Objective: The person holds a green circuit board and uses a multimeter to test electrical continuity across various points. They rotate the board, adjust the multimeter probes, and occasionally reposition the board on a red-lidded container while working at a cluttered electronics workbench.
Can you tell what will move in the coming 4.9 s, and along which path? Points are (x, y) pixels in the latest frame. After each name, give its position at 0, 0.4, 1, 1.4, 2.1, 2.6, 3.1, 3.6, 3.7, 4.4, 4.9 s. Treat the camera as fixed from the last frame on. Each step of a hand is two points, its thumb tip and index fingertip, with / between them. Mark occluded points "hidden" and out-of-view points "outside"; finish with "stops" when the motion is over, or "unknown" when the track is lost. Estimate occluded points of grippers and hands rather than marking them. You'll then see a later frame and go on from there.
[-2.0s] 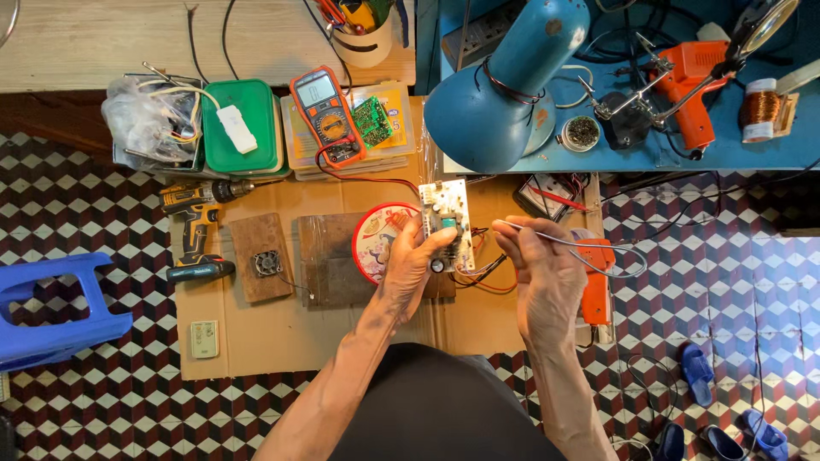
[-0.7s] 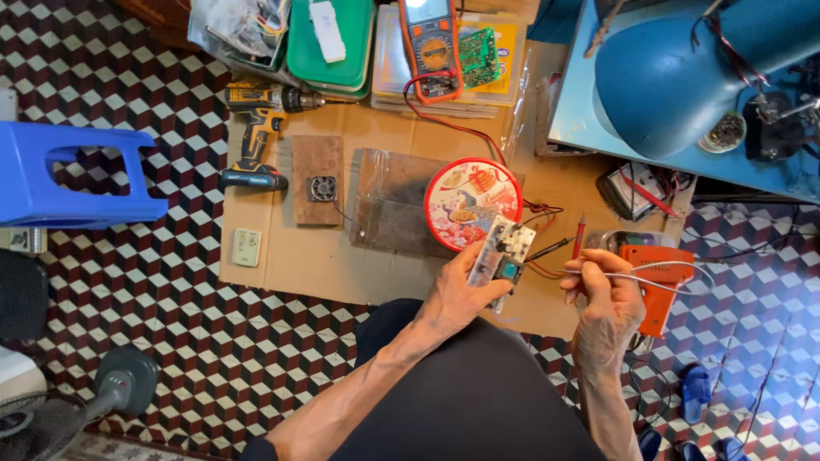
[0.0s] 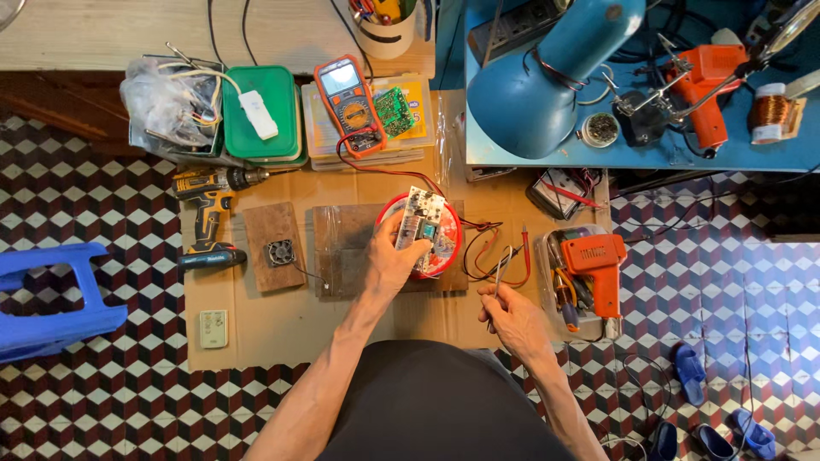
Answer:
white circuit board: (420, 225) (414, 224) (415, 226) (415, 226) (415, 226) (402, 232) (298, 258) (226, 316) (207, 316) (156, 309) (164, 320)
bent metal tweezers: (500, 275) (498, 282) (509, 263) (501, 253) (521, 239) (569, 244) (502, 241) (519, 260) (522, 264) (510, 269) (494, 261)
round red patterned lid: (420, 236) (420, 236) (420, 236) (420, 236) (420, 236) (420, 236) (420, 236) (422, 243) (457, 247) (441, 239) (415, 235)
left hand: (427, 242)/(409, 212) (417, 237)/(395, 207) (349, 270)/(349, 252) (447, 271)/(446, 280) (445, 267)/(426, 250) (418, 264)/(381, 227) (325, 277)/(314, 275) (240, 327)/(242, 327) (220, 331)/(220, 326) (173, 324)/(174, 318) (177, 334)/(179, 329)
right hand: (488, 298)/(481, 295) (484, 308)/(479, 312) (503, 281)/(498, 287) (505, 272)/(502, 275) (519, 269)/(509, 258) (552, 266)/(544, 264) (472, 265)/(468, 264) (454, 260)/(457, 265) (487, 275)/(480, 273) (467, 274)/(460, 270) (448, 265)/(447, 264)

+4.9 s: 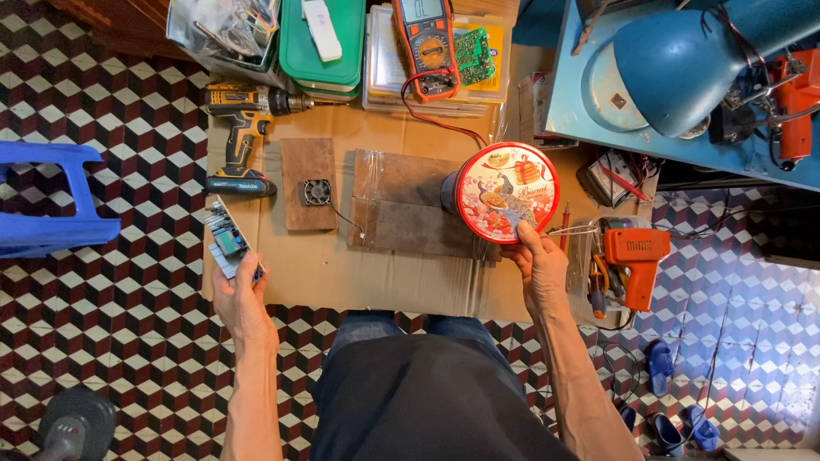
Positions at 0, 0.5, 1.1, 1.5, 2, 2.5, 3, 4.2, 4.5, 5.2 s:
white circuit board: (229, 239) (293, 212) (507, 187) stops
bent metal tweezers: (573, 230) (558, 228) (569, 252) (540, 242) hidden hidden hidden hidden hidden hidden
red multimeter probe: (565, 225) (565, 225) (565, 225) (565, 225) (565, 225) (565, 225) (565, 225) (535, 128) (459, 44) (445, 46)
black multimeter probe: (553, 233) (553, 233) (553, 233) (553, 233) (553, 233) (553, 233) (553, 233) (520, 121) (455, 47) (440, 59)
left hand: (247, 256)/(240, 250) (317, 240)/(293, 227) (507, 223)/(495, 168) (490, 160)/(490, 147) (465, 150)/(457, 145) (437, 198)/(433, 193) (456, 218)/(450, 213) (412, 179)/(413, 179) (371, 171)/(377, 171) (367, 173)/(375, 175)
right hand: (526, 227)/(517, 226) (516, 223)/(506, 225) (541, 264)/(531, 256) (537, 251)/(543, 244) (548, 206)/(544, 207) (540, 250)/(536, 251) (539, 240)/(563, 255) (527, 125)/(531, 93) (453, 58)/(458, 42) (429, 60)/(443, 53)

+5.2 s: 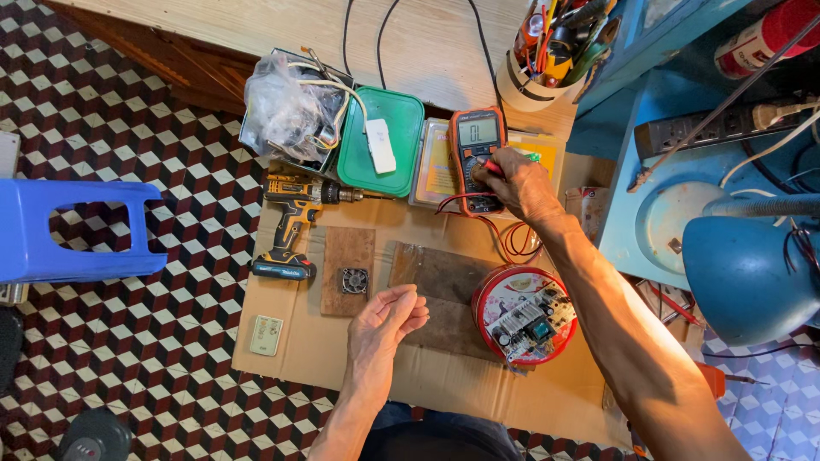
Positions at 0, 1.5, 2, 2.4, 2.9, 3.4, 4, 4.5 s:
red multimeter probe: (493, 168) (460, 288) (464, 289) (496, 296) (464, 326) (464, 321) (459, 322) (449, 322)
black multimeter probe: (487, 169) (439, 297) (454, 323) (451, 314) (456, 318) hidden hidden hidden
tiny electronic component: hidden (429, 281) (442, 281) (436, 274) (450, 291) (451, 286) (439, 278) (427, 276)
left hand: (407, 297)/(414, 291) (421, 285)/(422, 272) (438, 295)/(426, 257) (436, 283)/(423, 246) (448, 295)/(442, 250) (448, 294)/(447, 251) (438, 290)/(435, 251) (425, 287)/(423, 248)
right hand: (477, 174)/(490, 167) (448, 309)/(442, 291) (455, 306)/(448, 292) (491, 312)/(488, 284) (466, 314)/(454, 283) (467, 305)/(452, 284) (457, 299)/(442, 282) (442, 292)/(427, 276)

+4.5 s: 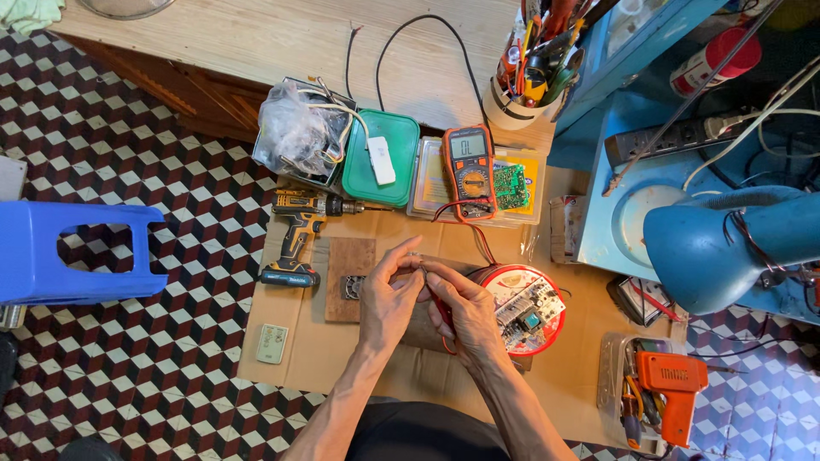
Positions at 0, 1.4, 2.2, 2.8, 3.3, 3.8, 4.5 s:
red multimeter probe: (442, 307) (488, 175) (444, 272) (454, 277) (450, 282) stops
black multimeter probe: hidden (429, 238) (434, 252) hidden hidden hidden (448, 275)
tiny electronic component: (420, 264) (403, 224) (426, 237) (439, 245) (435, 254) (434, 253) (441, 247)
left hand: (419, 274)/(416, 239) (408, 229)/(396, 210) (426, 242)/(419, 211) (438, 250)/(437, 217) (432, 259)/(434, 229) (431, 258)/(433, 231) (434, 250)/(432, 220)
right hand: (435, 277)/(420, 264) (471, 176)/(485, 177) (438, 247)/(431, 234) (450, 255)/(444, 246) (446, 263)/(439, 254) (443, 261)/(436, 254) (451, 255)/(446, 247)

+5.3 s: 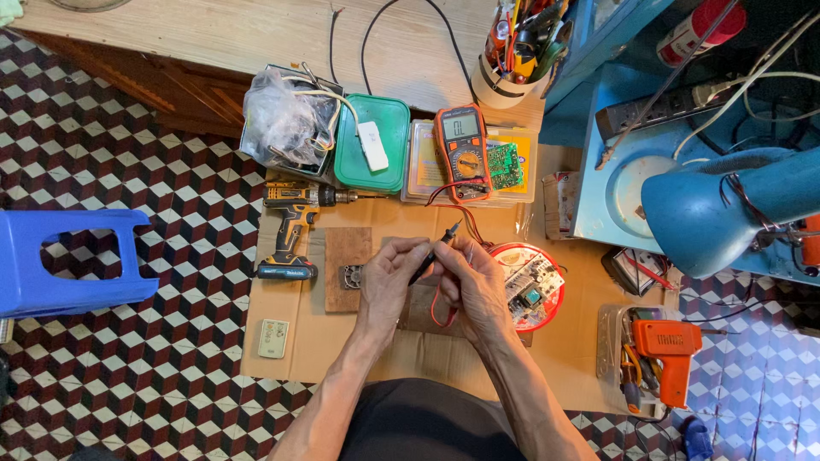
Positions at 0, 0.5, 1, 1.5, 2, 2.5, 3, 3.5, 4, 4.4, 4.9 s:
red multimeter probe: (451, 262) (471, 269) (474, 270) (477, 270) (475, 270) (475, 278) (553, 362) (595, 336) (597, 308) (603, 311) (593, 296)
black multimeter probe: (434, 252) (432, 244) (438, 251) (444, 254) (442, 256) (443, 264) (537, 347) (585, 321) (589, 304) (594, 308) (583, 295)
tiny electronic component: hidden hidden hidden hidden hidden hidden hidden (545, 264) (572, 253) (594, 254) (594, 251)
left hand: (420, 248)/(423, 243) (416, 249)/(418, 245) (420, 256)/(421, 251) (424, 259)/(427, 256) (425, 261)/(427, 260) (428, 264)/(432, 256) (458, 271)/(463, 265) (536, 272)/(532, 263) (557, 261)/(560, 248) (577, 264)/(578, 246) (582, 258)/(583, 237)
right hand: (445, 248)/(445, 254) (479, 238)/(464, 217) (467, 239)/(450, 229) (475, 240)/(453, 236) (473, 241)/(451, 239) (468, 246)/(450, 247) (574, 321)/(540, 309) (599, 305)/(583, 278) (602, 284)/(586, 265) (607, 284)/(594, 261) (599, 261)/(589, 261)

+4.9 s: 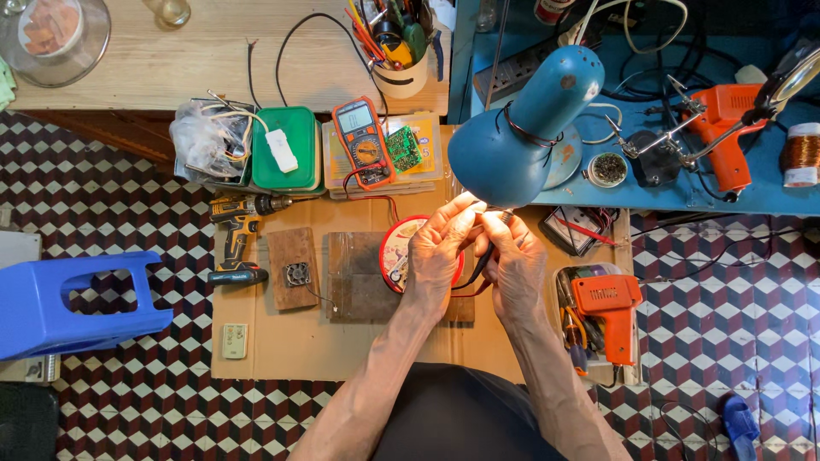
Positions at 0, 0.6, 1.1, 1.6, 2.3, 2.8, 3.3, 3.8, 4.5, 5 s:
red multimeter probe: (495, 256) (489, 256) (485, 255) (483, 251) (478, 246) stops
black multimeter probe: (484, 256) (481, 255) (476, 255) (473, 260) (472, 251) stops
tiny electronic component: (486, 209) hidden hidden hidden (464, 212) (462, 211) stops
left hand: (469, 217)/(476, 198) (467, 212)/(476, 195) (460, 216)/(474, 210) (465, 221)/(466, 213) (452, 220)/(460, 209) (450, 217)/(457, 211) (446, 215)/(453, 214) (446, 218)/(452, 216) stops
right hand: (493, 218)/(486, 220) (487, 216)/(480, 228) (481, 217)/(473, 220) (476, 215)/(460, 219) (480, 208)/(475, 226) (476, 209)/(473, 221) (473, 207)/(472, 220) (471, 207)/(471, 226) stops

